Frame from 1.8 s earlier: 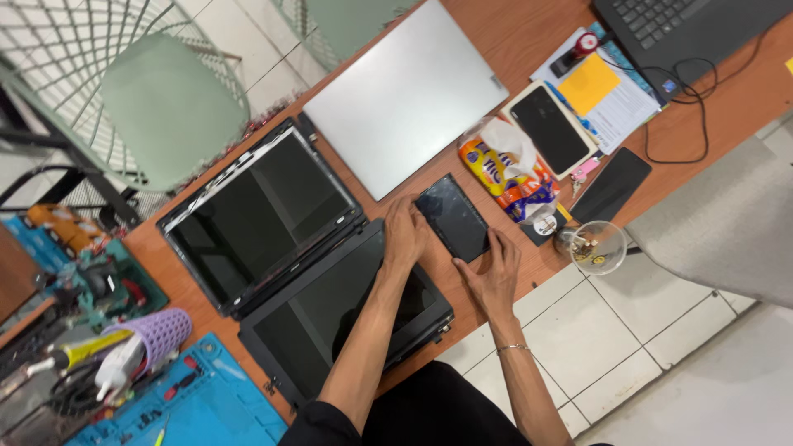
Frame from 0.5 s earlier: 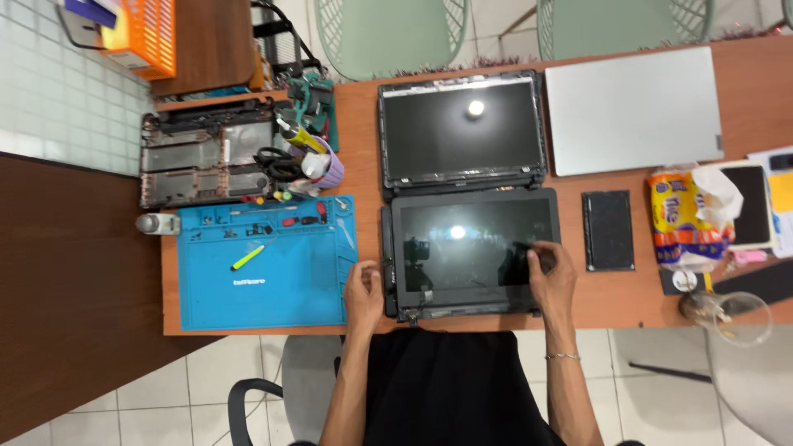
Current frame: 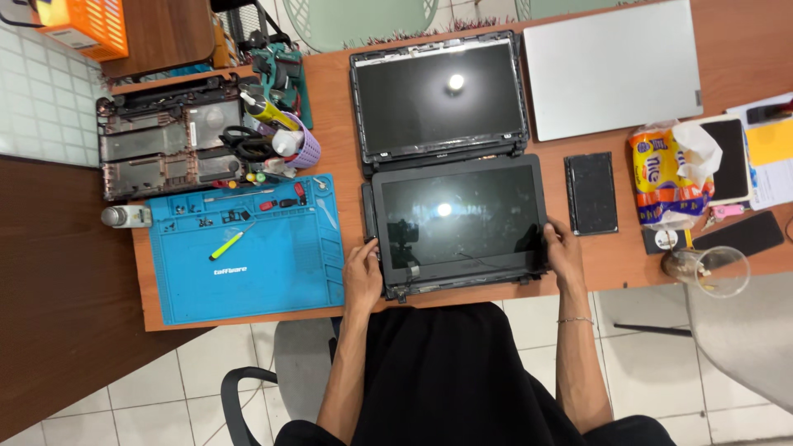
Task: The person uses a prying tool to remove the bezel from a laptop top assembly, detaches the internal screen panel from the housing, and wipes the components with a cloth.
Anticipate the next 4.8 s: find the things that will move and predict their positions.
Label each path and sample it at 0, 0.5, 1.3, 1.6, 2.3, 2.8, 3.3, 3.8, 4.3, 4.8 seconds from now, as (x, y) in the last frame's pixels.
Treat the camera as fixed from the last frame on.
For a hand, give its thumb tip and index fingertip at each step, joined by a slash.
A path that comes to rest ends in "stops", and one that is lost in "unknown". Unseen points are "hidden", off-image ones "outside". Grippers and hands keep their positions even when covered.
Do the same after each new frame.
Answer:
ASUS laptop screen assembly: (460, 223) (461, 219) (441, 212) (388, 226) (352, 249) (322, 256) (322, 273) (313, 279) (344, 279) (279, 272)
neon green screwdriver: (227, 245) (227, 245) (227, 245) (227, 245) (227, 245) (227, 245) (227, 245) (227, 245) (221, 253) (174, 259)
left hand: (371, 251)/(376, 239) (376, 251)/(377, 238) (355, 259)/(346, 240) (302, 271)/(294, 252) (273, 307)/(267, 290) (244, 299)/(240, 289) (250, 305)/(253, 309) (219, 285)/(227, 286) (214, 264)/(210, 260) (170, 272)/(189, 272)
right hand: (547, 227)/(547, 219) (551, 231)/(545, 215) (537, 239)/(538, 217) (485, 260)/(482, 225) (448, 295)/(445, 238) (410, 300)/(408, 243) (396, 294)/(404, 271) (379, 310)/(397, 285) (405, 316)/(418, 289) (360, 295)/(375, 269)

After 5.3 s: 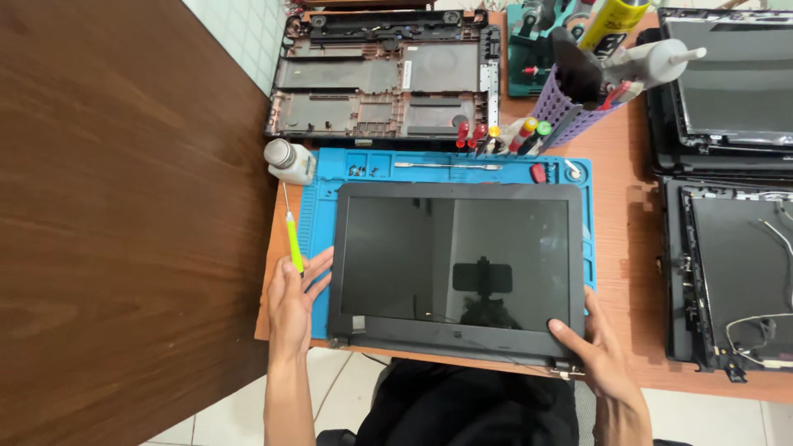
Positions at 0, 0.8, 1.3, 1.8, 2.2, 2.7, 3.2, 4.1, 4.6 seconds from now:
ASUS laptop screen assembly: (456, 270) (459, 263) (456, 264) (450, 266) (443, 267) (442, 264) stops
neon green screwdriver: (294, 240) (307, 230) (301, 231) (307, 228) (304, 229) (404, 201) (516, 139) (510, 131) (506, 127)
left hand: (288, 260)/(311, 264) (289, 243)/(312, 257) (282, 246)/(309, 258) (293, 243)/(321, 251) (292, 243)/(317, 253) (391, 202)/(386, 188) (528, 136)/(526, 120) (520, 124)/(513, 111) (461, 162)/(446, 165)
right hand: (553, 325)/(562, 283) (545, 300)/(580, 292) (540, 304)/(575, 290) (543, 300)/(575, 289) (539, 298)/(570, 286) (543, 244)/(564, 219) (544, 214)/(559, 187) stops

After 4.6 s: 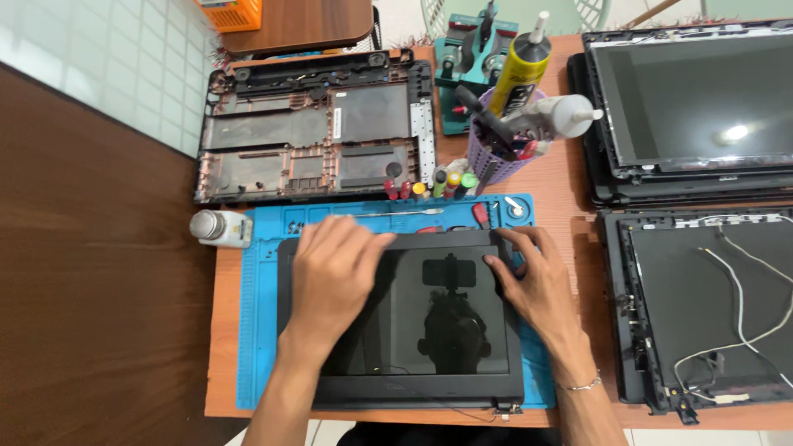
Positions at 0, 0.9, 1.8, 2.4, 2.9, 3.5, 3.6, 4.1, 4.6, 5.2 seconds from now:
left hand: (388, 236)/(373, 242) (291, 289)/(281, 276) (298, 283)/(281, 265) (295, 276)/(276, 257) (274, 280)/(259, 264) (304, 312)/(294, 296) (335, 360)/(326, 337) (375, 430)/(370, 382) (378, 427)/(370, 392) (378, 428)/(371, 392)
right hand: (489, 260)/(500, 232) (489, 254)/(499, 229) (496, 237)/(506, 220) (496, 226)/(507, 210) (492, 227)/(497, 197) (486, 265)/(490, 239) (454, 326)/(456, 293) (431, 429)/(447, 426) (432, 434)/(430, 388) (433, 433)/(432, 392)

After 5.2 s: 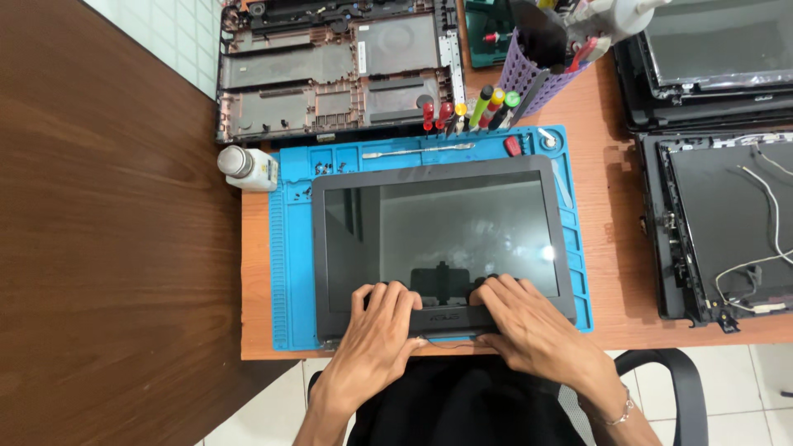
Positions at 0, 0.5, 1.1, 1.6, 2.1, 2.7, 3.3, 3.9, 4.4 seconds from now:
left hand: (425, 341)/(417, 307) (425, 330)/(417, 297) (396, 330)/(376, 294) (384, 335)/(368, 300) (378, 334)/(363, 302) (373, 338)/(357, 304) (373, 337)/(364, 301) (369, 332)/(364, 298) (369, 329)/(365, 297)
right hand: (479, 344)/(478, 306) (479, 332)/(478, 296) (465, 333)/(467, 287) (406, 333)/(415, 296) (391, 331)/(393, 299) (388, 333)/(392, 299) (387, 334)/(392, 301) (385, 330)/(388, 297) (377, 329)/(391, 294)

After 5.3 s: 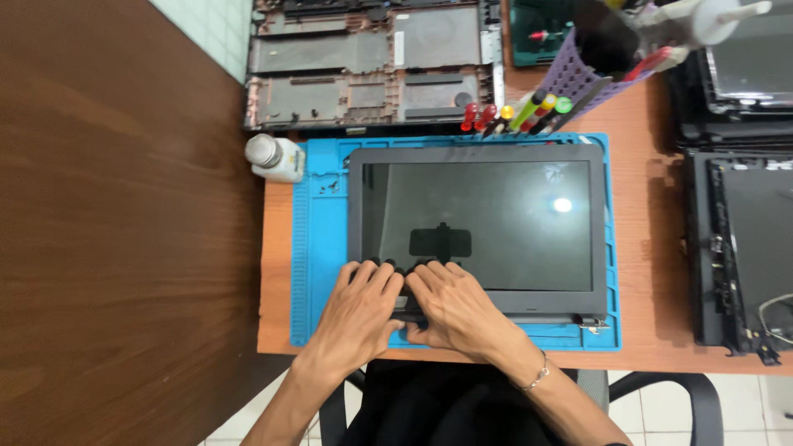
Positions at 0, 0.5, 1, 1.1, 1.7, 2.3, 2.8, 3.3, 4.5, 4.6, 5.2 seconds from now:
left hand: (398, 325)/(395, 292) (394, 327)/(392, 292) (395, 324)/(394, 288) (400, 325)/(397, 289) (415, 327)/(406, 279) (481, 326)/(474, 286) (481, 330)/(475, 290) (534, 335)/(538, 288) (538, 332)/(532, 292) stops
right hand: (411, 325)/(421, 292) (408, 329)/(419, 296) (411, 328)/(420, 295) (412, 327)/(421, 292) (489, 333)/(500, 293) (503, 334)/(505, 297) (540, 341)/(552, 294) (542, 335)/(555, 296) (554, 340)/(550, 299) (557, 342)/(549, 294) (549, 340)/(551, 297)

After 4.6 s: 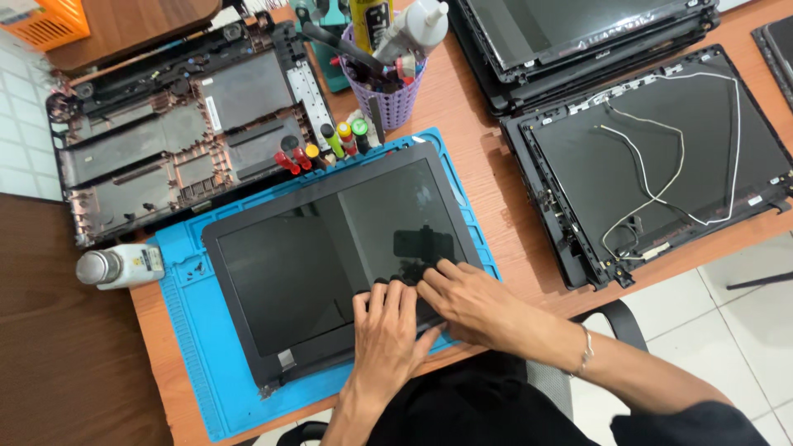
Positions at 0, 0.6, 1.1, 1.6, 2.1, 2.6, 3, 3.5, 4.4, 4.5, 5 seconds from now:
left hand: (437, 329)/(415, 295) (437, 328)/(416, 296) (437, 328)/(416, 296) (438, 328)/(415, 292) (438, 327)/(415, 295) (437, 329)/(415, 294) (437, 328)/(415, 295) (436, 329)/(413, 294) (349, 372)/(311, 342) (342, 375)/(304, 345) (343, 375)/(304, 349)
right hand: (460, 329)/(433, 291) (454, 330)/(439, 291) (453, 329)/(438, 297) (455, 319)/(436, 293) (455, 316)/(440, 294) (454, 322)/(438, 295) (457, 313)/(440, 293) (454, 324)/(438, 296) stops

